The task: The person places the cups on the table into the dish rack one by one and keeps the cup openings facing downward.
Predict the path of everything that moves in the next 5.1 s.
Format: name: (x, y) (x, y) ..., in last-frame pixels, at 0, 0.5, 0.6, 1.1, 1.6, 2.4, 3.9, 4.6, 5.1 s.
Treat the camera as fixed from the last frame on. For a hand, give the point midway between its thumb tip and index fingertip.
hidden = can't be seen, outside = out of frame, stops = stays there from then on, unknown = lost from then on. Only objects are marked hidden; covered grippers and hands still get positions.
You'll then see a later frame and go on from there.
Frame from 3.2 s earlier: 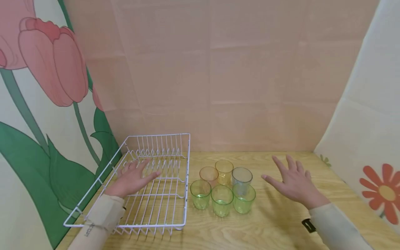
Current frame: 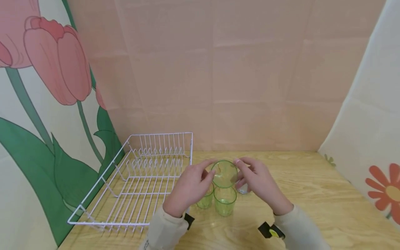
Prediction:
green transparent cup: (224, 174) (223, 174) (222, 173) (219, 173) (218, 173) (219, 177) (176, 179) (138, 173) (135, 175)
left hand: (227, 166) (229, 168) (229, 167) (222, 162) (223, 165) (224, 171) (184, 172) (145, 169) (142, 172)
right hand: (243, 162) (242, 165) (241, 165) (238, 168) (235, 168) (232, 175) (227, 185) (233, 183) (234, 185)

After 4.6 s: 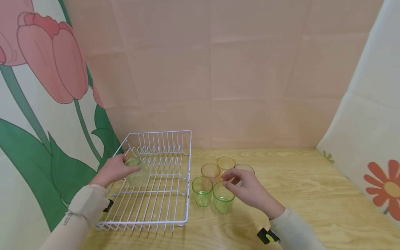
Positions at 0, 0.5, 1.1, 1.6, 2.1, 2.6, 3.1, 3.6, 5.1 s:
green transparent cup: (137, 172) (134, 174) (132, 175) stops
green transparent cup: (224, 198) (224, 198) (224, 198) (224, 198) (224, 198) (224, 198) (224, 198) (223, 198) (217, 187)
left hand: (144, 168) (141, 170) (139, 171) (139, 172) (139, 165) (156, 163) (182, 176) (191, 179) (218, 180)
right hand: (233, 181) (233, 183) (232, 185) (233, 185) (237, 183) (241, 186) (241, 190) (241, 190) (237, 182)

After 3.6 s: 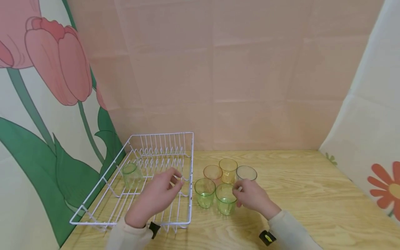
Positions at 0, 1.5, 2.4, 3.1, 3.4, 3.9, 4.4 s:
green transparent cup: (226, 199) (221, 188) (222, 190) (222, 190) (220, 187) (217, 183) (216, 183)
left hand: (194, 180) (221, 181) (222, 184) (226, 185) (225, 180) (223, 181) (222, 184)
right hand: (243, 191) (240, 183) (238, 174) (237, 175) (236, 175) (235, 176) (233, 183)

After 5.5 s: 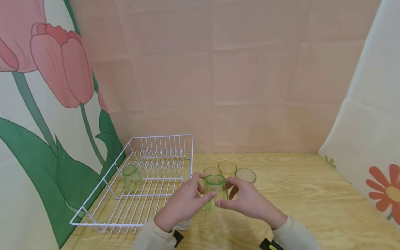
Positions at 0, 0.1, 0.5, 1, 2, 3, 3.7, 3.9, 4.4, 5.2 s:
green transparent cup: (216, 190) (216, 191) (213, 195) (201, 188) (154, 173) (149, 178) stops
green transparent cup: (207, 206) (207, 206) (207, 206) (207, 206) (207, 206) (207, 206) (207, 206) (207, 206) (207, 206) (205, 197)
left hand: (222, 186) (222, 185) (224, 190) (210, 183) (164, 167) (159, 172) (150, 159) (151, 158) (183, 177) (203, 186)
right hand: (229, 196) (228, 196) (225, 200) (227, 190) (228, 190) (229, 191) (231, 192) (232, 192) (229, 187) (221, 191)

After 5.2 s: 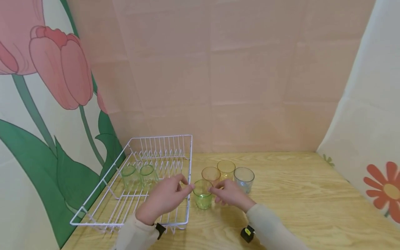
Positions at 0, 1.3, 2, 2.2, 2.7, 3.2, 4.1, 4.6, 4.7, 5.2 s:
green transparent cup: (203, 194) (209, 191) (213, 190) (214, 189) (216, 192) (216, 194) (213, 189) (213, 188) (214, 189) (215, 191)
left hand: (202, 185) (209, 180) (216, 184) (217, 184) (220, 187) (222, 189) (217, 182) (219, 186) stops
right hand: (220, 190) (229, 186) (230, 185) (231, 180) (233, 176) (231, 180) (230, 181) (229, 183) (228, 184) (227, 188)

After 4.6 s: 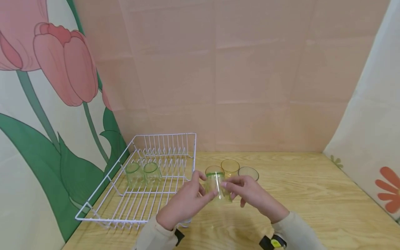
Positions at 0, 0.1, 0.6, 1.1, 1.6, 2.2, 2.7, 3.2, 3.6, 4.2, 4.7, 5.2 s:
green transparent cup: (217, 187) (217, 188) (218, 191) (216, 191) (215, 194) (215, 196) (205, 188) (185, 168) (176, 166) (174, 172) stops
left hand: (223, 185) (223, 187) (223, 186) (223, 184) (224, 187) (225, 192) (214, 182) (194, 163) (185, 157) (183, 168) (182, 172) (184, 174)
right hand: (232, 182) (232, 184) (231, 187) (229, 191) (228, 195) (226, 196) (227, 194) (229, 196) (228, 197) (229, 198) stops

